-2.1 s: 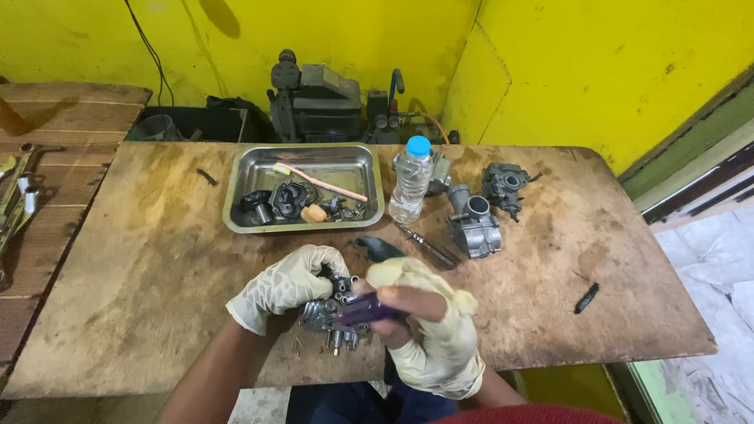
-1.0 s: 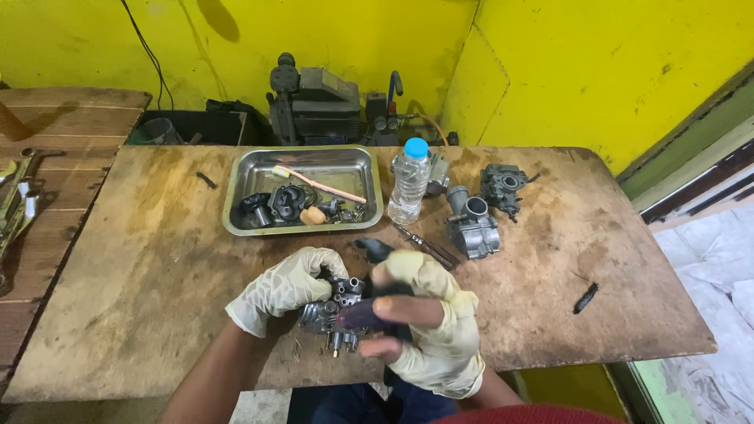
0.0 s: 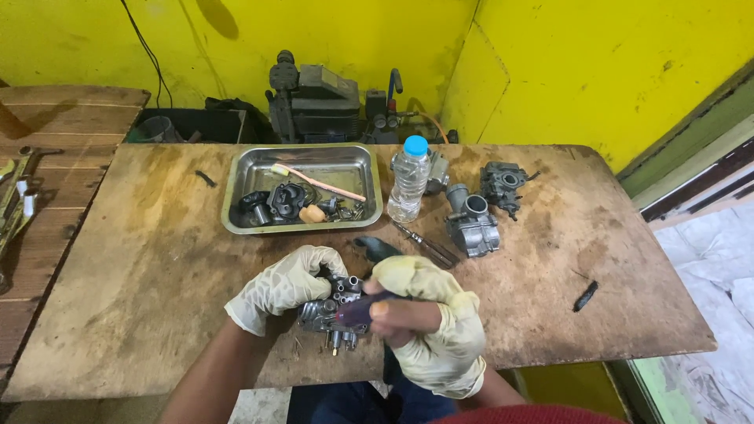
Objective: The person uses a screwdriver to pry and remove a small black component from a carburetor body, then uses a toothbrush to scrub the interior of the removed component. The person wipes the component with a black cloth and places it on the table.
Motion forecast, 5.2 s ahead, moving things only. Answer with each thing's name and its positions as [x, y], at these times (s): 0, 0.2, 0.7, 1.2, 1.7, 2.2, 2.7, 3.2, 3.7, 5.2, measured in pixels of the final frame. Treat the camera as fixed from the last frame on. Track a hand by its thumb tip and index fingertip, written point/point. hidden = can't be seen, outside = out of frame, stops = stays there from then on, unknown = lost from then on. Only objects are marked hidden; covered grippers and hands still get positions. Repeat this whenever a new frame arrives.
right hand: [368, 313]/[374, 307] [395, 322]/[374, 306] [374, 317]/[361, 301] [359, 352]/[370, 310] [380, 333]/[368, 303] [367, 352]/[371, 322] [377, 328]/[366, 308] [363, 341]/[368, 313] [381, 337]/[371, 316] [382, 339]/[377, 316]

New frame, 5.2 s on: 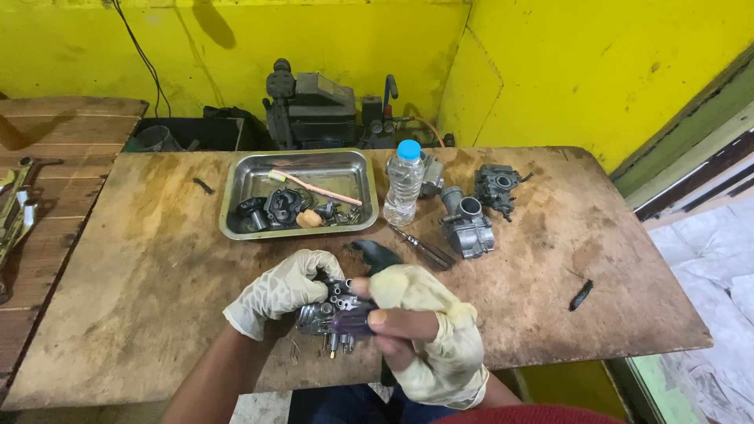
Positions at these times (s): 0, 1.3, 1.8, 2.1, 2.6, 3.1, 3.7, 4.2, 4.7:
right hand: [376, 338]/[370, 315] [378, 337]/[369, 314] [360, 357]/[365, 320] [362, 354]/[364, 319] [378, 328]/[365, 303] [375, 325]/[379, 300] [376, 329]/[381, 305] [376, 328]/[385, 299] [382, 325]/[390, 289]

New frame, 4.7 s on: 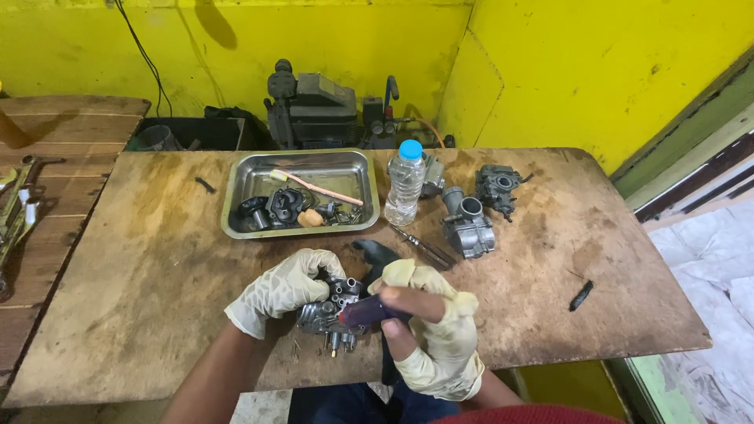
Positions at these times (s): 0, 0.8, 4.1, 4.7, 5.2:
purple-handled screwdriver: [362, 312] [358, 312] [409, 288] [426, 246] [423, 243]
right hand: [384, 324]/[393, 288] [377, 319]/[375, 288] [350, 306]/[344, 300] [403, 249]/[402, 228] [416, 262]/[424, 219]

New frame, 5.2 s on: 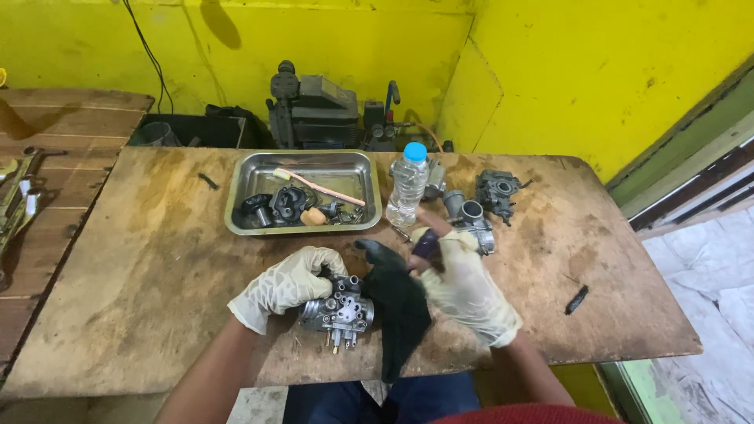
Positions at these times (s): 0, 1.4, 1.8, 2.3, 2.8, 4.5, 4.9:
purple-handled screwdriver: [424, 246] [396, 293] [396, 293] [384, 302] [371, 301] [406, 309] [411, 304]
right hand: [417, 264]/[425, 222] [380, 295]/[428, 260] [375, 295]/[428, 260] [367, 307]/[414, 254] [378, 320]/[393, 277] [351, 322]/[333, 317] [344, 316]/[341, 315]

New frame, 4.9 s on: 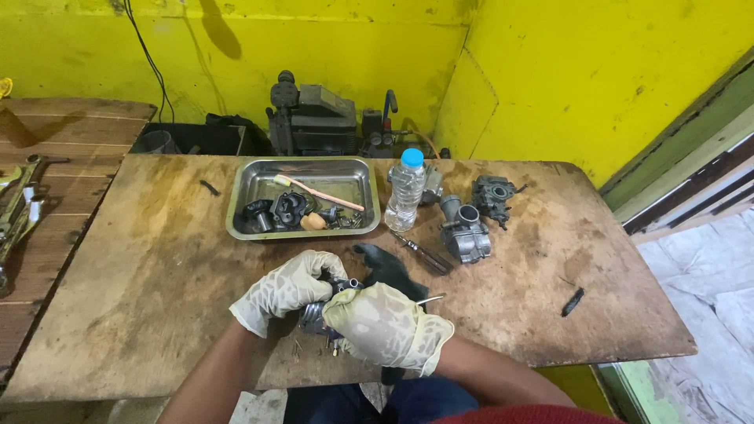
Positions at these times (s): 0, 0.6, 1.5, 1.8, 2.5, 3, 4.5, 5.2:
purple-handled screwdriver: [410, 306] [374, 301] [433, 305] [441, 305] [443, 306] [439, 302] [398, 229] [392, 225]
silver carburetor body: [331, 313] [333, 314] [339, 313] [339, 311] [340, 313] [336, 274] stops
left hand: [324, 295]/[343, 292] [337, 294]/[343, 289] [324, 295]/[351, 286] [322, 294]/[349, 285] [327, 293]/[342, 285] [321, 264]/[328, 259] [325, 263]/[331, 252] [325, 263]/[331, 252]
right hand: [344, 319]/[342, 318] [366, 303]/[374, 304] [431, 307]/[429, 285] [436, 306]/[429, 285] [436, 306]/[430, 288] [430, 303]/[426, 285] [379, 243]/[387, 220] [374, 239]/[379, 217]

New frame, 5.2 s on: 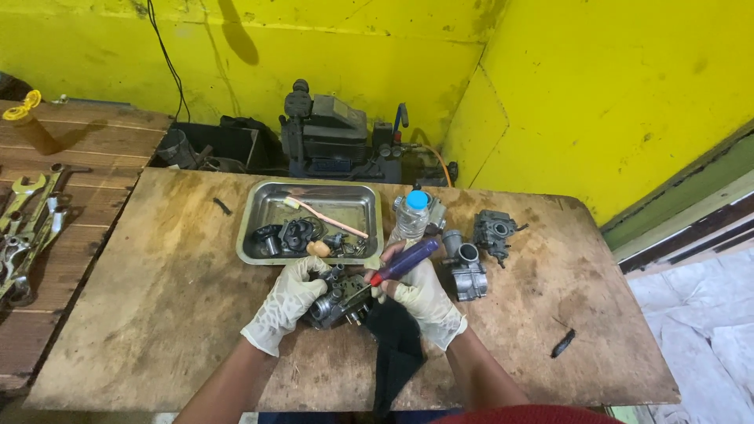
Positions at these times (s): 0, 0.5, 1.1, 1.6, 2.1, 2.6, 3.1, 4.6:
purple-handled screwdriver: [392, 269] [383, 266] [376, 270] [374, 273] stops
right hand: [375, 282]/[381, 259] [364, 270]/[365, 259] [361, 285]/[398, 229] [380, 272]/[395, 235] [376, 278]/[395, 239] [385, 272]/[392, 244] [387, 272]/[388, 244] [384, 262]/[380, 239]

